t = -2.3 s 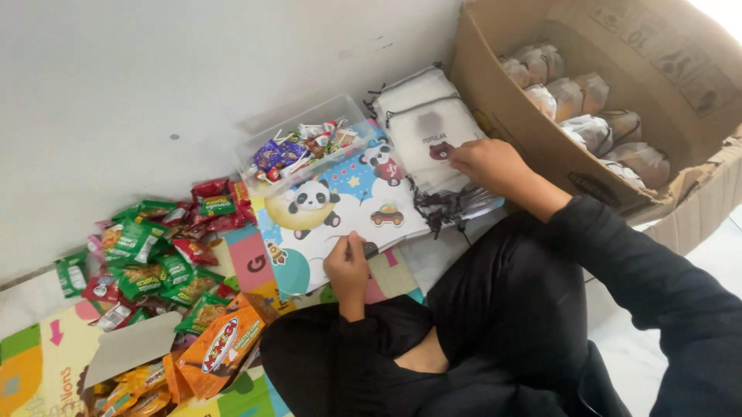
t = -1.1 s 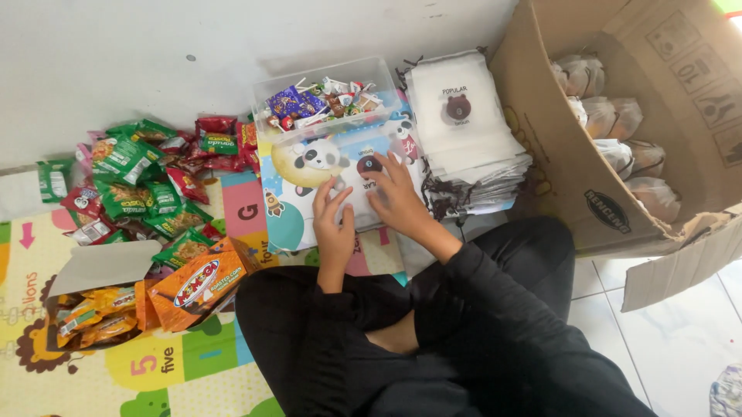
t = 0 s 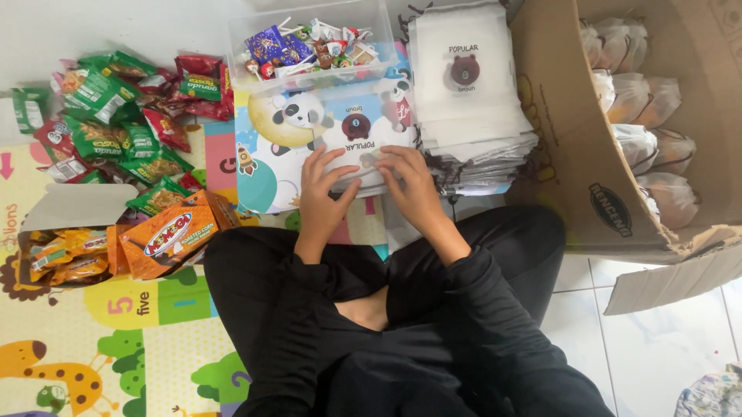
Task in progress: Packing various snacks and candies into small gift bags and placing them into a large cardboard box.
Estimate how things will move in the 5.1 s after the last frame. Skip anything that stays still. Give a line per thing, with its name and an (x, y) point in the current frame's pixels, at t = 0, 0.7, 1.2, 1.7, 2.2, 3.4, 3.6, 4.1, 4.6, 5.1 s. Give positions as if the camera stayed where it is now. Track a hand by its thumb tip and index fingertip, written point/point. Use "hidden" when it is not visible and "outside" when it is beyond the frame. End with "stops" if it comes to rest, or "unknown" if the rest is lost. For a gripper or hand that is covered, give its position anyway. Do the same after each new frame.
green Garuda Rosta snack packet: (160, 197) (160, 197) (160, 197) (160, 197) (160, 197) (181, 152) (274, 181) (362, 225) (347, 262) (331, 243)
left hand: (358, 179)/(359, 169) (320, 182)/(336, 169) (322, 187)/(330, 172) (332, 182)/(334, 173) (296, 187)/(298, 180) (167, 157)/(122, 138) (260, 193)/(228, 170) (321, 244)/(307, 224) (315, 239)/(319, 243) (304, 228)/(320, 238)
right hand: (382, 168)/(377, 165) (406, 168)/(390, 167) (398, 175)/(384, 166) (378, 187)/(366, 172) (375, 190)/(363, 180) (356, 209)/(339, 217) (321, 246)/(344, 195) (364, 237)/(368, 206) (352, 284)/(346, 227) (342, 236)/(334, 230)

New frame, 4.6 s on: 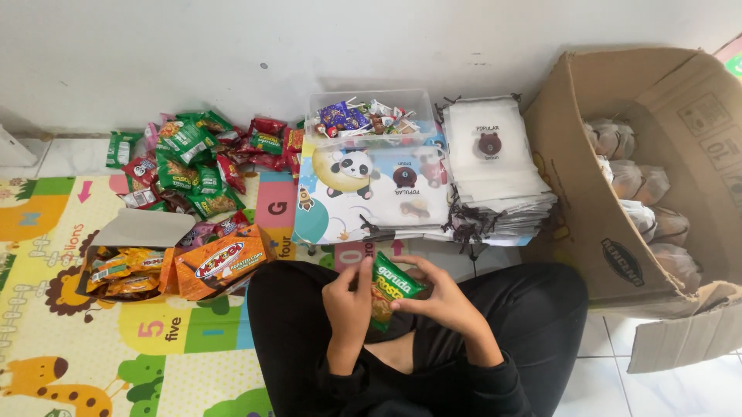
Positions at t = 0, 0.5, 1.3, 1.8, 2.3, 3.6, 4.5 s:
green Garuda Rosta snack packet: (391, 290) (377, 272) (363, 271) (354, 265) (356, 263) (361, 268) (333, 269)
left hand: (370, 262)/(369, 269) (361, 252)/(368, 266) (343, 255)/(350, 253) (329, 253)/(335, 249) (321, 248)/(333, 258) (345, 255)/(347, 244) (293, 247)/(302, 253)
right hand: (394, 310)/(392, 260) (389, 265)/(379, 262) (374, 278)/(370, 267) (379, 279)/(375, 256) (368, 281)/(368, 262) (368, 273)/(370, 256) (340, 305)/(340, 301)

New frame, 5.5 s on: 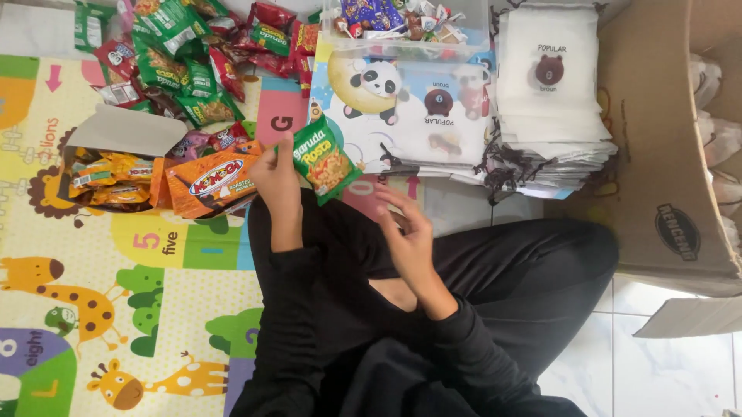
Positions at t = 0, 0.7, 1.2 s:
green Garuda Rosta snack packet: (321, 160) (327, 145) (330, 145)
left hand: (288, 134)/(298, 152) (310, 120)/(313, 125) (256, 117)/(262, 106)
right hand: (377, 209)/(376, 191) (310, 185)/(314, 147) (319, 185)/(323, 149)

